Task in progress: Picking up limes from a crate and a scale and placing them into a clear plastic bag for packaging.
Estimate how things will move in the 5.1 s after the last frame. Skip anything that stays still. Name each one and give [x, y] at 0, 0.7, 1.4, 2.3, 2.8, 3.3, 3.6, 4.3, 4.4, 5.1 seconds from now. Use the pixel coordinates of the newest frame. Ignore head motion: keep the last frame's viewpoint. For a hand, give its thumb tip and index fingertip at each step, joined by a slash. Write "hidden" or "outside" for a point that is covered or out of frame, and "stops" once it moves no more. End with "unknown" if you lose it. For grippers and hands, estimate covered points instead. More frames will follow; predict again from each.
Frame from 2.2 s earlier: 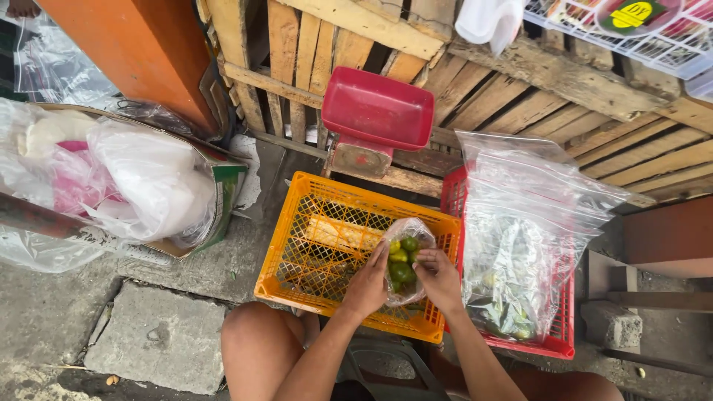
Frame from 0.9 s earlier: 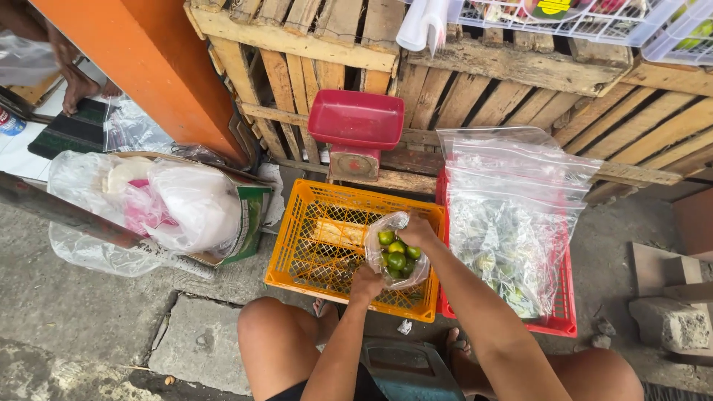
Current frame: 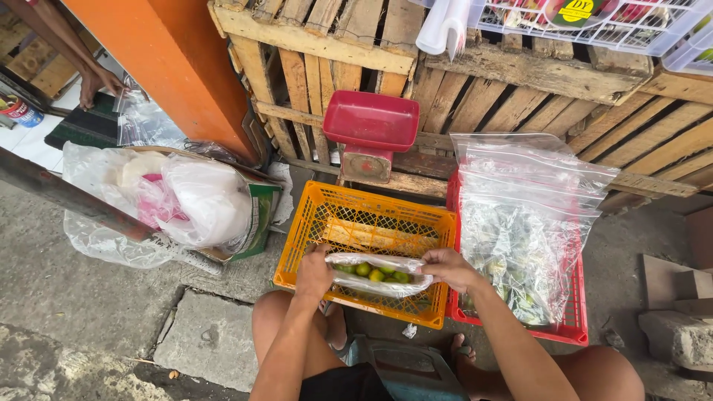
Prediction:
clear zip bag of limes: [378, 274] [385, 279] [381, 282] [397, 289] [386, 287] [399, 291] [396, 286] [401, 290] [400, 290] [395, 285]
left hand: [325, 262]/[327, 248] [343, 264]/[342, 261] [331, 269]/[330, 266] [357, 295]/[350, 274] [329, 272]/[326, 264] [346, 289]/[345, 281] [338, 274]/[336, 272] [332, 289]/[333, 270] [337, 293]/[334, 277] [334, 263]/[337, 267]
right hand: [419, 270]/[423, 269] [426, 265]/[422, 258] [423, 269]/[423, 262] [443, 268]/[444, 267] [439, 283]/[442, 270] [455, 285]/[455, 278] [461, 268]/[462, 267] [464, 285]/[455, 272] [460, 289]/[452, 278] [455, 272]/[448, 265]

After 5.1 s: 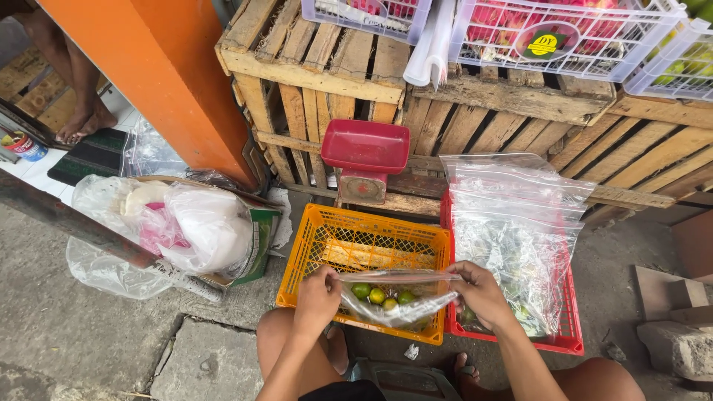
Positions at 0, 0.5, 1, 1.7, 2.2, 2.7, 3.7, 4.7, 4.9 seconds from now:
left hand: [335, 279]/[338, 283] [341, 298]/[335, 293] [327, 283]/[326, 285] [333, 285]/[331, 280] [325, 276]/[328, 274] [322, 278]/[328, 277] [321, 280]/[327, 277] [332, 269]/[339, 259] [328, 269]/[334, 262]
right hand: [451, 284]/[444, 278] [470, 294]/[467, 285] [467, 280]/[464, 277] [461, 289]/[458, 276] [467, 278]/[462, 271] [467, 280]/[464, 266] [470, 294]/[456, 269] [491, 264]/[482, 253] [471, 286]/[470, 252]

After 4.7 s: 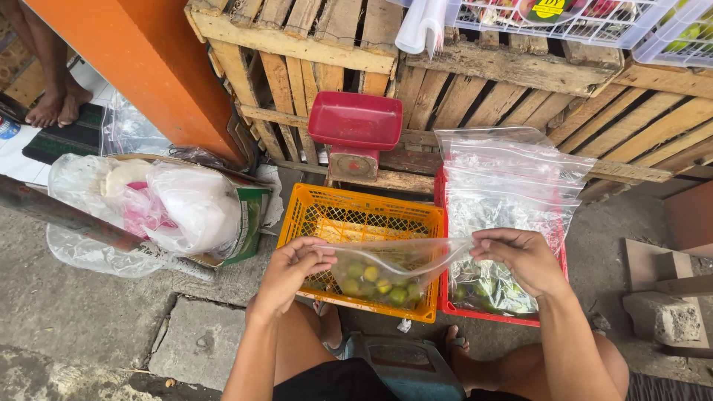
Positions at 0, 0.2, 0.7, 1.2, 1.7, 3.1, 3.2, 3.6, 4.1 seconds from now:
clear zip bag of limes: [388, 273] [388, 274] [386, 270] [383, 272] [384, 271] [521, 242] [513, 246] stops
left hand: [320, 253]/[327, 242] [316, 252]/[322, 245] [326, 260]/[318, 240] [320, 249]/[329, 243] [321, 242]/[331, 237] [478, 200]/[473, 177] [492, 246]/[500, 234] [500, 266]/[490, 247] [441, 252]/[450, 232]
right hand: [485, 245]/[476, 234] [463, 267]/[463, 232] [465, 246]/[462, 239] [453, 242]/[448, 238] [420, 270]/[420, 265] [539, 230]/[541, 223] [538, 237]/[539, 230] [498, 254]/[511, 235] [547, 241]/[553, 217]

